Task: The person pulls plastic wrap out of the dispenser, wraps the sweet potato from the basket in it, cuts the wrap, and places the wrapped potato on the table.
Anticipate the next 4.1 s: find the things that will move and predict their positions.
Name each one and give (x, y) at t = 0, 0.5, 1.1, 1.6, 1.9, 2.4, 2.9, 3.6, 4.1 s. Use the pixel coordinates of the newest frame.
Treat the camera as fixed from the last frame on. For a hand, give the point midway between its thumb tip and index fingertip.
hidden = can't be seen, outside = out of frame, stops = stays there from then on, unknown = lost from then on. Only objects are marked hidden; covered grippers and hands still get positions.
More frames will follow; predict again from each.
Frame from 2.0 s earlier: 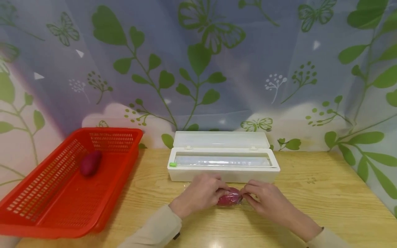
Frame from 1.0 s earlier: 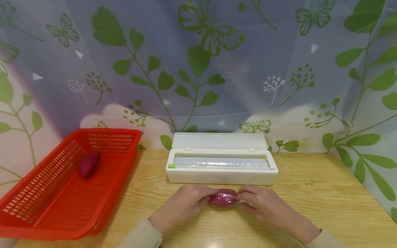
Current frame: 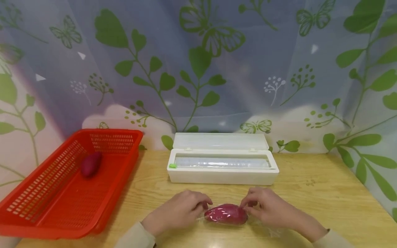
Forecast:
plastic-wrapped purple sweet potato: (226, 214) (226, 210) (223, 207) (228, 197) (228, 196) (227, 200) (231, 195) (227, 190) (248, 191)
left hand: (208, 201) (209, 203) (208, 202) (213, 191) (214, 187) (216, 184) (224, 185) (218, 180) (207, 172)
right hand: (240, 205) (240, 203) (233, 210) (239, 195) (236, 192) (232, 189) (235, 184) (231, 186) (250, 190)

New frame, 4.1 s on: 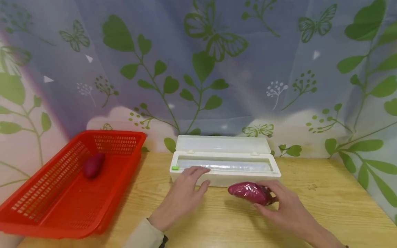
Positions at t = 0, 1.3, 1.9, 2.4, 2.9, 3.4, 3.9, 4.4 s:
plastic-wrapped purple sweet potato: (251, 193) (328, 183) (329, 183) (334, 185) stops
left hand: (210, 174) (198, 174) (198, 174) (196, 164) (196, 165) (191, 160) (186, 159) (184, 154)
right hand: (252, 193) (324, 184) (324, 181) (290, 174) (258, 162) (261, 158) (258, 157) (262, 158)

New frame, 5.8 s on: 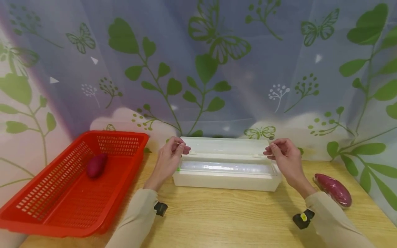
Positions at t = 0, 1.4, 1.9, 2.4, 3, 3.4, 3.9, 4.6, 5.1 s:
clear plastic wrap sheet: (227, 153) (228, 148) (228, 144) (228, 141) (230, 137) (230, 133) (230, 130) (231, 130) (232, 151)
left hand: (186, 144) (183, 131) (183, 128) (181, 125) (180, 118) (180, 114) (179, 108) (176, 107) (174, 136)
right hand: (267, 143) (274, 134) (277, 130) (279, 126) (283, 120) (286, 116) (290, 111) (296, 110) (299, 135)

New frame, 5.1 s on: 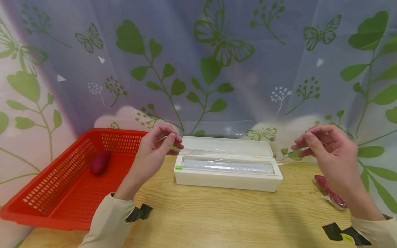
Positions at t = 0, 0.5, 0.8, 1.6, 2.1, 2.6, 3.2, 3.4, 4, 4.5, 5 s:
clear plastic wrap sheet: (234, 150) (231, 174) (230, 196) (226, 212) (227, 215) (226, 215) stops
left hand: (178, 135) (182, 166) (184, 190) (182, 232) (179, 232) (177, 235) (178, 216) (185, 201) (183, 166) (165, 150) (139, 140)
right hand: (300, 136) (290, 167) (285, 191) (274, 242) (274, 246) (272, 239) (269, 233) stops

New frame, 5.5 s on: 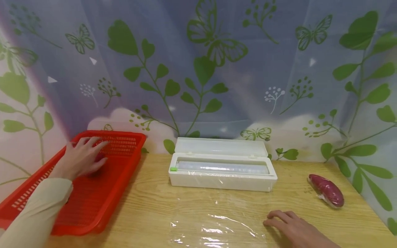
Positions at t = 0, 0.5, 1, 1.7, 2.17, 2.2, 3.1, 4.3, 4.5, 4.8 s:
purple sweet potato: (97, 164) (97, 164) (97, 162) (98, 140) (103, 129) (104, 129) (143, 134) (204, 186) (213, 195) (218, 203)
left hand: (113, 150) (106, 162) (105, 163) (106, 143) (111, 134) (112, 134) (146, 141) (200, 189) (209, 197) (215, 205)

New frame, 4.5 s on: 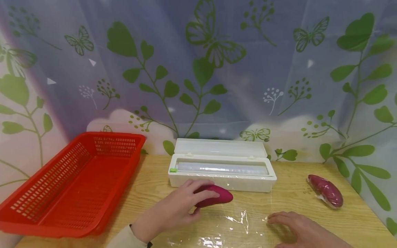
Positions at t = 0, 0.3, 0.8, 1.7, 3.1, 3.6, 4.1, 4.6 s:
purple sweet potato: (212, 196) (217, 204) (217, 208) (214, 204) stops
clear plastic wrap sheet: (223, 220) (223, 220) (223, 220) (225, 219) (225, 202) (226, 204) stops
left hand: (208, 198) (215, 206) (215, 209) (183, 232) (184, 193) (185, 191) (181, 191) (208, 200)
right hand: (267, 228) (267, 228) (271, 223) (267, 244) (265, 198) (260, 195) (260, 196) (263, 192)

